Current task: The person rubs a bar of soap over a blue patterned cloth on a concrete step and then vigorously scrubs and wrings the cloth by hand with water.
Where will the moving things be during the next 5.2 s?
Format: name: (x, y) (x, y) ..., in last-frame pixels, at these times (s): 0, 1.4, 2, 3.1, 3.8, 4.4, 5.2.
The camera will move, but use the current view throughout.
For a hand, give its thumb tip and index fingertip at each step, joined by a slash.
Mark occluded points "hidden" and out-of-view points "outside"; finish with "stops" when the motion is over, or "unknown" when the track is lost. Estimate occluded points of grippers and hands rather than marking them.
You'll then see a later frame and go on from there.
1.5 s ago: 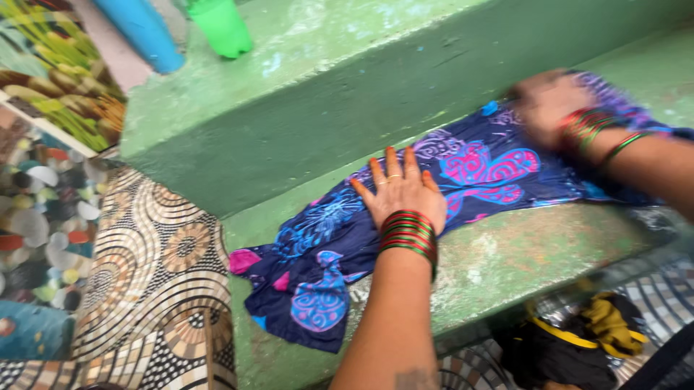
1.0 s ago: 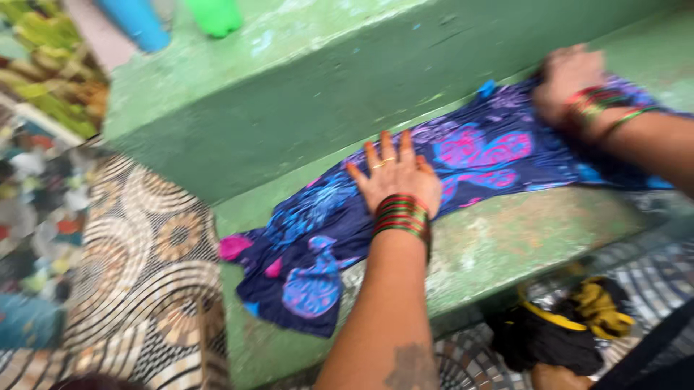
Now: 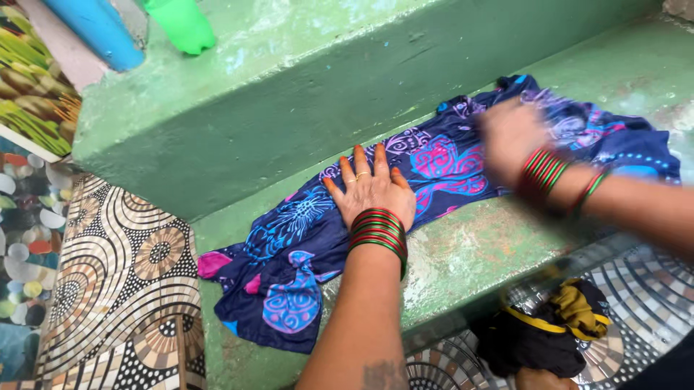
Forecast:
blue patterned cloth: (445, 173) (429, 186) (460, 143) (414, 179) (435, 173) (438, 166) (479, 146)
red scrub brush: hidden hidden hidden hidden (456, 80) (524, 84) (371, 153)
left hand: (393, 172)/(374, 144) (334, 215)/(293, 186) (386, 214)/(356, 176) (351, 240)/(312, 203) (302, 219)/(289, 208) (324, 220)/(307, 226) (328, 221)/(312, 230)
right hand: (491, 126)/(496, 120) (475, 108)/(482, 101) (369, 193)/(362, 177) (436, 152)/(421, 122) (473, 95)/(449, 57) (489, 100)/(488, 76) (399, 180)/(391, 148)

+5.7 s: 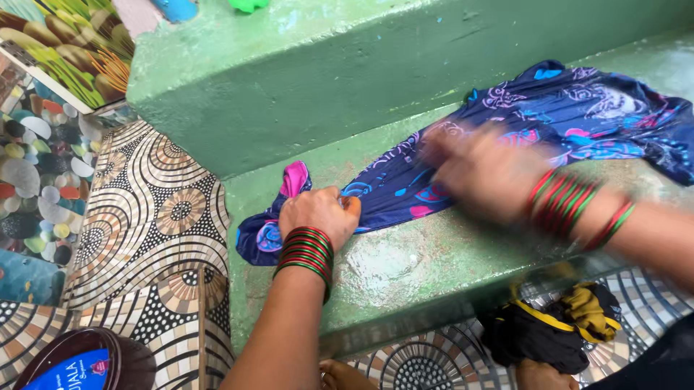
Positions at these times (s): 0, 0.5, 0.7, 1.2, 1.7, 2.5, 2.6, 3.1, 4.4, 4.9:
blue patterned cloth: (510, 119) (473, 161) (471, 162) (517, 121) (463, 159) (481, 129) (486, 115) (489, 124) (512, 112) (523, 133)
red scrub brush: (439, 146) (650, 99) (632, 116) (617, 22) (561, 88) (375, 190) (430, 138) (376, 147) (566, 74) (571, 86)
left hand: (353, 199)/(335, 207) (352, 203)/(336, 211) (353, 204)/(337, 210) (461, 186)/(401, 138) (421, 233)/(334, 181) (409, 225)/(324, 171) (413, 229)/(324, 175) (410, 231)/(320, 179) (372, 132)/(383, 130) (375, 219)/(365, 204)
right hand: (466, 170)/(460, 146) (572, 102)/(580, 64) (453, 166)/(446, 130) (547, 89)/(557, 61) (510, 108)/(504, 83) (409, 198)/(400, 168) (439, 159)/(432, 129) (395, 160)/(385, 138) (551, 90)/(575, 53) (545, 88)/(567, 52)

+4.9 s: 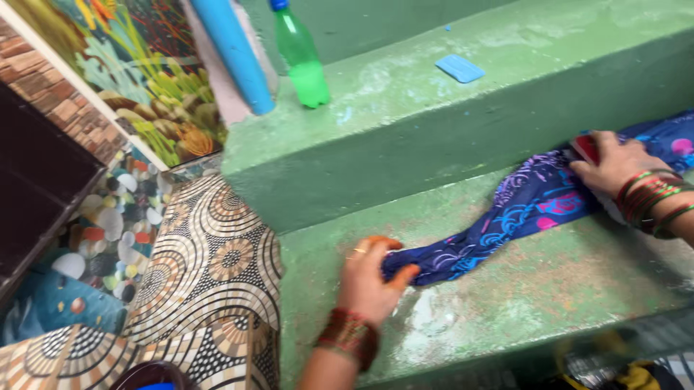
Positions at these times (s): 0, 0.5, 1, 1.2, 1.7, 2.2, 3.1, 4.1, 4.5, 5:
blue patterned cloth: (542, 200) (502, 218) (503, 209) (532, 207) (540, 212) (560, 171) (537, 186) (506, 193) (515, 200) (486, 222)
red scrub brush: (589, 157) (552, 162) (559, 150) (423, 234) (679, 142) (693, 94) (378, 226) (426, 214) (623, 152) (521, 168)
left hand: (408, 272)/(399, 257) (394, 277)/(384, 274) (386, 278)/(376, 275) (395, 280)/(385, 277) (426, 293)/(400, 254) (387, 212)/(399, 194) (384, 261)/(358, 233) (375, 271)/(350, 243) (417, 243)/(387, 226) (440, 257)/(426, 250)
right hand: (563, 159)/(582, 128) (518, 188)/(516, 166) (525, 168)/(521, 149) (447, 251)/(437, 224) (635, 124)/(633, 91) (669, 106)/(679, 78) (391, 244)/(382, 196) (444, 236)/(433, 212) (593, 169)/(595, 148) (516, 195)/(506, 159)

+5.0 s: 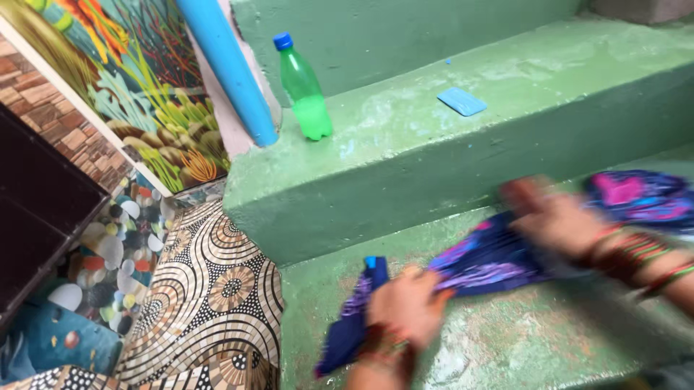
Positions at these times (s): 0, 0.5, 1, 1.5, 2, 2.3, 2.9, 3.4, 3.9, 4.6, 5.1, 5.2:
blue patterned cloth: (493, 258) (462, 262) (461, 269) (464, 271) (470, 271) (469, 245) (467, 243) (453, 267) (477, 182) (541, 244) (512, 254) (472, 273)
red scrub brush: (526, 204) (578, 195) (561, 196) (595, 194) (626, 198) (433, 276) (430, 256) (564, 205) (664, 91) (419, 285) (434, 286) (479, 229)
left hand: (448, 295)/(434, 286) (374, 316)/(360, 320) (376, 325)/(363, 331) (378, 326)/(366, 330) (380, 327)/(367, 330) (374, 320)/(360, 328) (375, 323)/(361, 329) (374, 316)/(361, 297) (339, 237)/(341, 232) (413, 341)/(386, 325) (394, 351)/(373, 350) (387, 349)/(368, 346)
right hand: (522, 231)/(511, 194) (545, 209)/(537, 172) (536, 218)/(524, 185) (573, 203)/(576, 161) (586, 210)/(584, 172) (468, 306)/(438, 269) (460, 283)/(429, 244) (560, 209)/(567, 186) (642, 107)/(646, 100) (450, 304)/(413, 270) (473, 303)/(451, 279) (508, 263)/(484, 233)

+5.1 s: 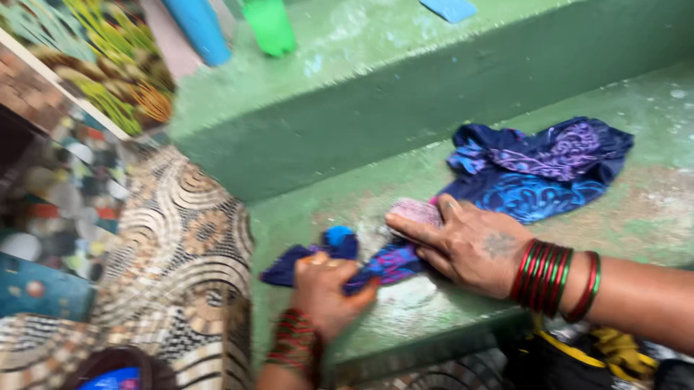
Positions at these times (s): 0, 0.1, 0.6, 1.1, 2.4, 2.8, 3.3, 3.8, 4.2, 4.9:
blue patterned cloth: (499, 179) (457, 201) (459, 202) (453, 223) (482, 126) (498, 152) (523, 167) (501, 177) (491, 196) (502, 201)
red scrub brush: (418, 219) (465, 156) (471, 157) (441, 170) (659, 23) (523, 109) (351, 219) (383, 212) (522, 133) hidden
left hand: (377, 283)/(355, 284) (369, 282)/(350, 281) (376, 279)/(357, 281) (380, 283)/(359, 284) (280, 215)/(260, 186) (350, 267)/(340, 235) (384, 274)/(365, 267) (378, 283)/(354, 275) (388, 282)/(364, 277) (431, 327)/(415, 320)
right hand: (457, 233)/(435, 210) (494, 189)/(470, 160) (489, 188)/(464, 151) (465, 198)/(442, 167) (644, 23)/outside (547, 56)/(562, 17) (371, 244)/(353, 198) (413, 226)/(389, 190) (505, 171)/(496, 143) (544, 182)/(529, 147)

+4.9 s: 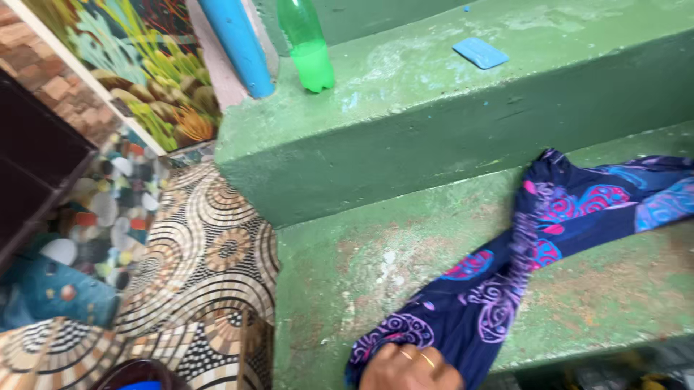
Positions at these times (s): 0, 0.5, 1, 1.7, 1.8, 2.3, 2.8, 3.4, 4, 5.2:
blue patterned cloth: (526, 244) (459, 231) (457, 239) (456, 235) (451, 208) (462, 218) (431, 211) (453, 238) (459, 242) (467, 239)
left hand: (449, 369)/(432, 361) (320, 243)/(315, 244) (413, 245)/(390, 216) (396, 246)/(364, 223) (464, 245)/(428, 215) (445, 257)/(406, 228) (480, 230)/(454, 204) (353, 253)/(316, 232) (342, 254)/(310, 233) (356, 256)/(321, 240)
right hand: (569, 227)/(554, 191) (483, 154)/(477, 148) (493, 218)/(482, 187) (491, 207)/(488, 174) (489, 209)/(485, 175) (489, 209)/(486, 175) (488, 211)/(484, 176) (485, 209)/(483, 188) (473, 208)/(468, 180) (476, 211)/(482, 184)

